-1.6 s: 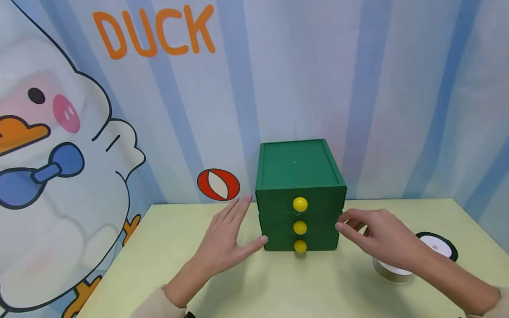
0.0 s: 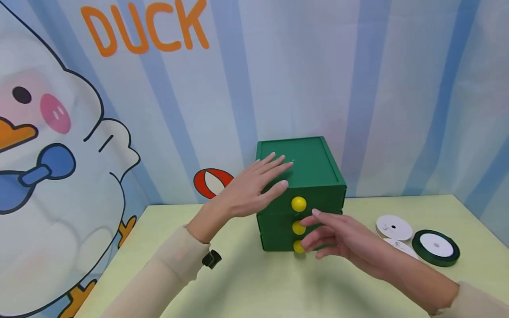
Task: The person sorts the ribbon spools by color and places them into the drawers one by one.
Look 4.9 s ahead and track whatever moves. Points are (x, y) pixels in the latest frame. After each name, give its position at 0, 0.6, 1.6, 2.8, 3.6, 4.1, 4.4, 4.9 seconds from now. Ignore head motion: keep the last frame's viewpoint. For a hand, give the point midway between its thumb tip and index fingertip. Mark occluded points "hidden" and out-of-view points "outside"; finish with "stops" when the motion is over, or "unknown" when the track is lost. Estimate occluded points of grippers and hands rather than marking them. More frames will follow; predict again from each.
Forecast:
green top drawer with yellow knob: (300, 200) (300, 200) (300, 199) (300, 203) (302, 211) (304, 215) (305, 217) (306, 220)
right hand: (301, 214) (290, 205) (288, 201) (289, 205) (293, 215) (295, 222) (294, 227) (295, 234)

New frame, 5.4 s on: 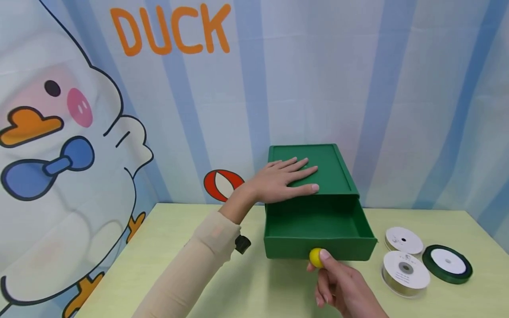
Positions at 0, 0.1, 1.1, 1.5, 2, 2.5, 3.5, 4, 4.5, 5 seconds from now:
right hand: (307, 252) (307, 254) (310, 268) (311, 269) (315, 290) unknown

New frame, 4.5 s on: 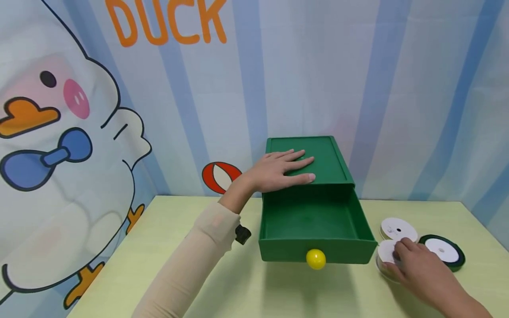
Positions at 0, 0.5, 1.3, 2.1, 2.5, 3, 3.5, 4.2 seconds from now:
wide gold ribbon spool: (397, 261) (396, 259) (396, 260) (394, 259) (393, 259) (411, 236) (431, 216) (410, 191)

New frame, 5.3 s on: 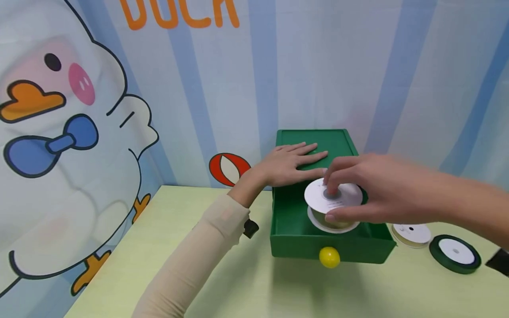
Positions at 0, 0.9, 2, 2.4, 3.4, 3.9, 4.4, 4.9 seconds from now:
wide gold ribbon spool: (333, 204) (323, 217) stops
right hand: (322, 208) (311, 223) (317, 224) (313, 216) (333, 238) (337, 250) (327, 258) (318, 258)

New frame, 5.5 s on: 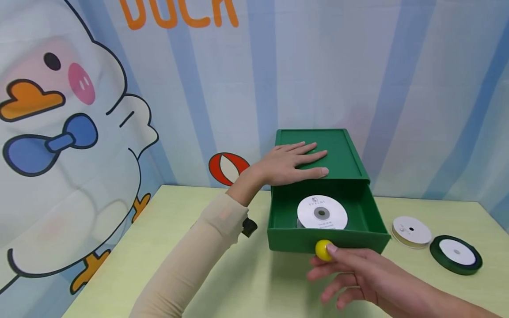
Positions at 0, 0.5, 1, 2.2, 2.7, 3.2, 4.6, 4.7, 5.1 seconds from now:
green top drawer with yellow knob: (325, 227) (327, 223) (326, 218) (323, 205) (321, 201) (320, 197) (320, 192) stops
right hand: (313, 249) (315, 243) (313, 234) (309, 216) (308, 209) (309, 206) (311, 201) (313, 201) (317, 215)

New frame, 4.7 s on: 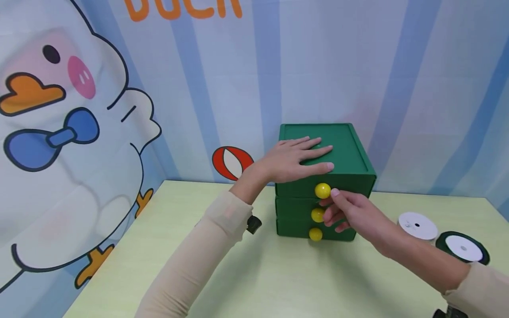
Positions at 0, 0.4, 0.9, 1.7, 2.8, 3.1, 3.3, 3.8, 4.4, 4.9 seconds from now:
green middle drawer with yellow knob: (319, 211) (319, 211) (320, 212) (320, 213) (323, 224) (324, 229) (325, 233) (327, 243) (327, 249) (328, 249)
right hand: (318, 196) (322, 210) (312, 215) (306, 215) (309, 235) (311, 244) (312, 253) (314, 270) (315, 282) (312, 291)

